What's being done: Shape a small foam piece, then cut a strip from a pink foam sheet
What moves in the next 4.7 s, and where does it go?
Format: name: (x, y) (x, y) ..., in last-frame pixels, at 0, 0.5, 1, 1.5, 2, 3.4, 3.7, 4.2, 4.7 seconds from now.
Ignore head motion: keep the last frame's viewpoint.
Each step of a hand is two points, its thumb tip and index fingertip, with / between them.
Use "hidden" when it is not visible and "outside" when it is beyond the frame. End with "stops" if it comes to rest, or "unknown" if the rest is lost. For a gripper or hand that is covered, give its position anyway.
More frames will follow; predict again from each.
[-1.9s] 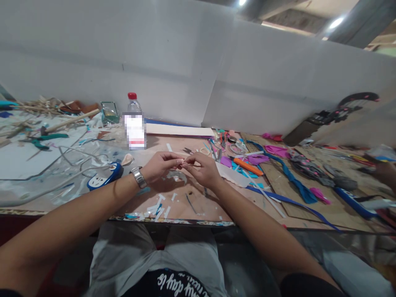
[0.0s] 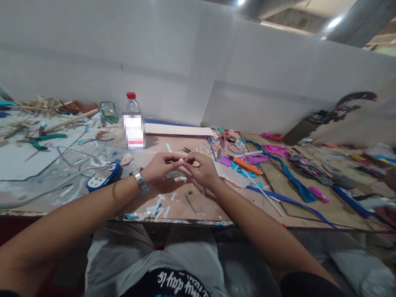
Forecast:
left hand: (185, 162)/(188, 161) (184, 160)/(187, 156) (183, 163)/(190, 159) (182, 162)/(189, 160) (184, 162)/(189, 162) (183, 160)/(179, 161) stops
right hand: (182, 163)/(185, 165) (182, 163)/(182, 162) (182, 164)/(184, 162) (182, 164)/(184, 162) (182, 165)/(184, 164) (182, 166)/(182, 164) (181, 165)/(183, 166) (181, 168)/(176, 166) (181, 168)/(180, 166)

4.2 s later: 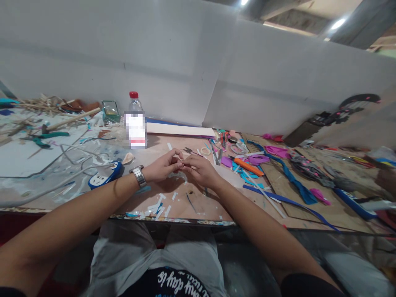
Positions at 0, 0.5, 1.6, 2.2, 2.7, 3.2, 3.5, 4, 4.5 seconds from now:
right hand: (182, 168)/(177, 165) (182, 168)/(181, 166) (182, 167)/(183, 164) (182, 171)/(180, 166) (182, 169)/(181, 167) (183, 166)/(184, 160) (184, 165)/(184, 162) stops

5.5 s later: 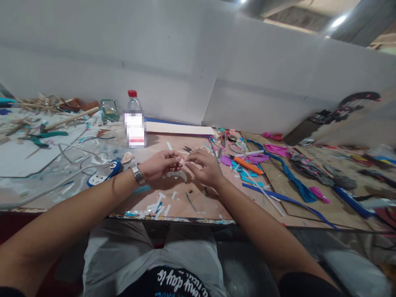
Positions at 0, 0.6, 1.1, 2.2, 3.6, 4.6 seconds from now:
left hand: (183, 159)/(184, 161) (183, 159)/(181, 160) (185, 160)/(181, 166) (184, 158)/(184, 163) (183, 159)/(181, 166) (183, 159)/(179, 168)

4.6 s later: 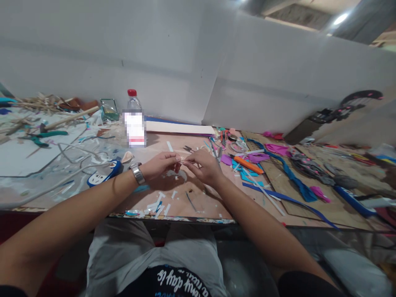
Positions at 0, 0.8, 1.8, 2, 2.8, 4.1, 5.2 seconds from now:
left hand: (183, 158)/(179, 168) (183, 159)/(181, 169) (185, 161)/(180, 168) (182, 155)/(176, 165) (182, 160)/(177, 167) (185, 168)/(187, 170) (185, 166)/(181, 163)
right hand: (183, 164)/(185, 164) (182, 166)/(181, 164) (181, 170)/(183, 159) (188, 166)/(187, 160) (187, 169)/(189, 171) (183, 170)/(177, 165) (181, 169)/(184, 165)

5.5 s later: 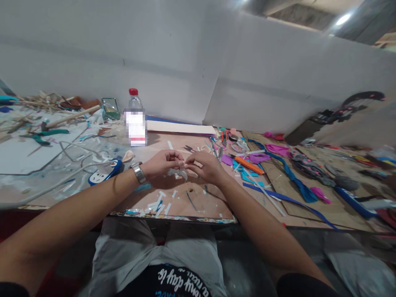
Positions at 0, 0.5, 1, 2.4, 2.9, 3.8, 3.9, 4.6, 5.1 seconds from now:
left hand: (186, 163)/(184, 163) (186, 165)/(183, 164) (186, 164)/(183, 161) (186, 164)/(185, 164) (187, 166)/(186, 163) (187, 166)/(191, 159) (186, 166)/(188, 157) (186, 167)/(187, 162) (185, 161)/(183, 163)

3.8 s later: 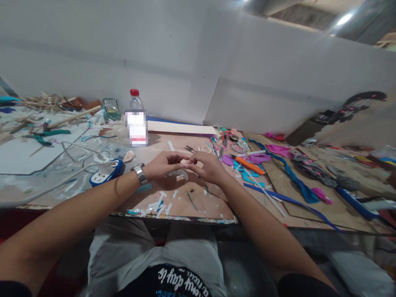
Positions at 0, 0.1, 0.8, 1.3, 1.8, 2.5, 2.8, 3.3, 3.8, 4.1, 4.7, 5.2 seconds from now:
left hand: (188, 166)/(191, 160) (187, 166)/(189, 158) (187, 167)/(187, 162) (186, 161)/(184, 163) (187, 162)/(184, 166) (187, 166)/(187, 165) (184, 158)/(183, 156) (186, 164)/(185, 163) (186, 164)/(188, 162) (185, 158)/(183, 157) (185, 159)/(185, 156) (186, 163)/(187, 160)

